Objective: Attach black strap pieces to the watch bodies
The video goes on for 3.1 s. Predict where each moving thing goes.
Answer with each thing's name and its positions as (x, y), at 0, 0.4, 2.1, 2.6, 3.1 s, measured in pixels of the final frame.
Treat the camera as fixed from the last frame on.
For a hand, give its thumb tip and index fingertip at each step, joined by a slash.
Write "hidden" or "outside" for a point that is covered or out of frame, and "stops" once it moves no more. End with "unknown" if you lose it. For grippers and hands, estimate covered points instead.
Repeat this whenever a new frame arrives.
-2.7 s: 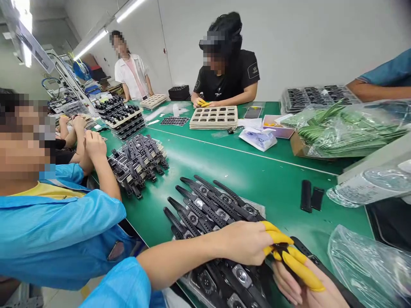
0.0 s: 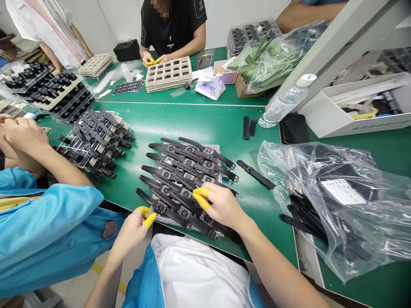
right hand: (196, 195)/(193, 197) (216, 173)/(212, 174) unknown

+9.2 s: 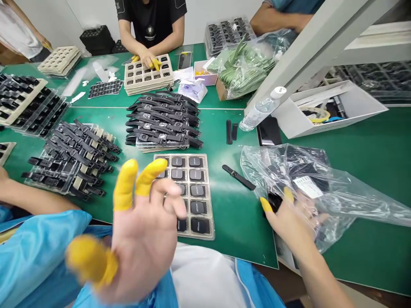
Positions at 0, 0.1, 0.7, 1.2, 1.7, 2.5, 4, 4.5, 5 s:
bunch of black strap pieces: (279, 203) (279, 204) (284, 198) (256, 181) (247, 181) stops
black square watch body: (196, 162) (196, 162) (196, 162) (196, 162) (196, 162) (207, 161) (216, 170) (214, 172) (214, 166)
pair of black strap pieces: hidden hidden hidden hidden hidden (262, 192) (226, 177) stops
left hand: (94, 213)/(130, 163) (109, 196)/(147, 164) (218, 209)/(219, 194) (214, 216)/(218, 201) (194, 169)/(195, 160) (211, 162)/(208, 160) (211, 175)/(224, 165) (211, 176)/(219, 169) (216, 167)/(212, 161)
right hand: (265, 197)/(285, 186) (269, 201)/(290, 189) (278, 196)/(291, 186) (246, 181)/(249, 172) (258, 205)/(261, 191) (261, 192)/(262, 191) (223, 171)/(222, 178) stops

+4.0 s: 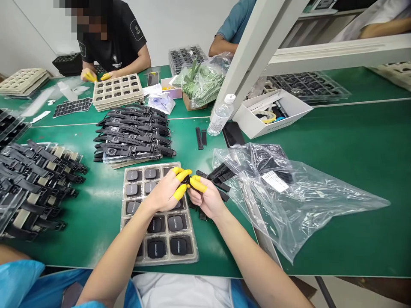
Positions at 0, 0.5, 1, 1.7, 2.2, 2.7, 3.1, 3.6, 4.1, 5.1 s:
black square watch body: (186, 179) (185, 181) (181, 175) (185, 179) (186, 181) (177, 172) (169, 167) (170, 170) stops
black square watch body: (152, 174) (152, 174) (152, 174) (152, 174) (152, 174) hidden hidden hidden (163, 168) (183, 182)
pair of black strap pieces: (195, 185) (195, 187) (195, 184) (193, 188) (192, 187) (187, 176) (180, 170) (185, 173) stops
pair of black strap pieces: hidden hidden hidden hidden hidden hidden hidden (219, 169) (208, 172) (192, 190)
left hand: (183, 185)/(193, 173) (183, 186)/(190, 177) (184, 176)/(180, 170) (181, 182)/(194, 173) (183, 184)/(192, 173) (172, 175)/(178, 161) (152, 165)/(159, 164) (151, 175)/(149, 173) (168, 168)/(165, 165) (181, 189)/(189, 177)
right hand: (191, 179)/(194, 186) (191, 178)/(192, 186) (191, 178)/(192, 187) (188, 183)/(189, 186) (189, 180)/(192, 184) (186, 180)/(187, 182) (187, 174)/(185, 170) (230, 180)/(220, 174) (207, 173)/(201, 168) (187, 184)/(190, 190)

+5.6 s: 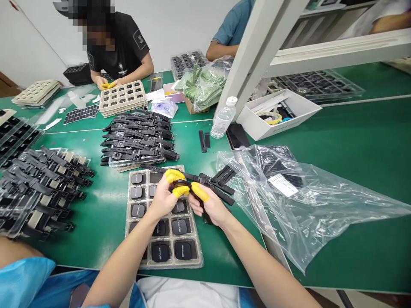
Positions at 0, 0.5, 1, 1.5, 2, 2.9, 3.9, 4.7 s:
black square watch body: (180, 184) (188, 189) (189, 188) (188, 191) (188, 193) (163, 191) (155, 178) (155, 178)
black square watch body: (137, 178) (137, 178) (137, 178) (137, 178) (137, 178) hidden (139, 179) (180, 182)
pair of black strap pieces: (196, 196) (196, 200) (196, 195) (195, 197) (195, 200) (175, 198) (165, 182) (165, 182)
pair of black strap pieces: hidden hidden hidden hidden hidden hidden (212, 218) (190, 200)
left hand: (187, 187)/(184, 182) (184, 192)/(195, 180) (185, 192)/(196, 180) (186, 195)/(194, 188) (187, 196)/(193, 189) (146, 191)/(151, 190) (140, 183)/(139, 183) (183, 183)/(186, 175)
right hand: (191, 186)/(192, 195) (187, 191)/(191, 197) (191, 188)/(196, 195) (188, 192)/(194, 197) (188, 191)/(196, 197) (185, 203)/(185, 212) (217, 226)/(203, 213) (186, 187)/(187, 191)

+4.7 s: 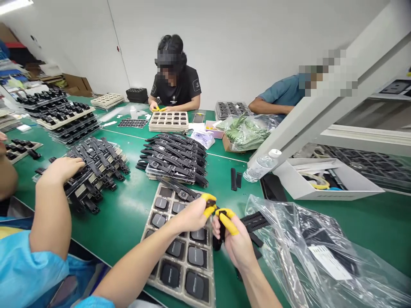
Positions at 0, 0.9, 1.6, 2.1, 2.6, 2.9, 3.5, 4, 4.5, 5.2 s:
black square watch body: (211, 204) (217, 213) (215, 214) (211, 204) (218, 213) (217, 214) (217, 213) (218, 211) (219, 214) (185, 199)
pair of black strap pieces: (222, 225) (225, 224) (224, 226) (226, 228) (222, 230) (220, 231) (219, 230) (221, 226) (224, 224) (198, 208)
left hand: (214, 206)/(218, 200) (216, 217)/(226, 209) (211, 220)/(218, 217) (217, 203)/(213, 202) (211, 219)/(227, 209) (206, 217)/(226, 211) (210, 216)/(226, 210) (210, 212)/(225, 207) (216, 217)/(226, 211) (165, 186)/(170, 188)
right hand: (222, 210)/(219, 215) (224, 213)/(225, 227) (220, 213)/(220, 224) (224, 214)/(220, 229) (219, 215)/(217, 223) (222, 215)/(222, 226) (221, 215)/(222, 225) (224, 213)/(224, 220) (221, 213)/(223, 221) (242, 233)/(247, 231)

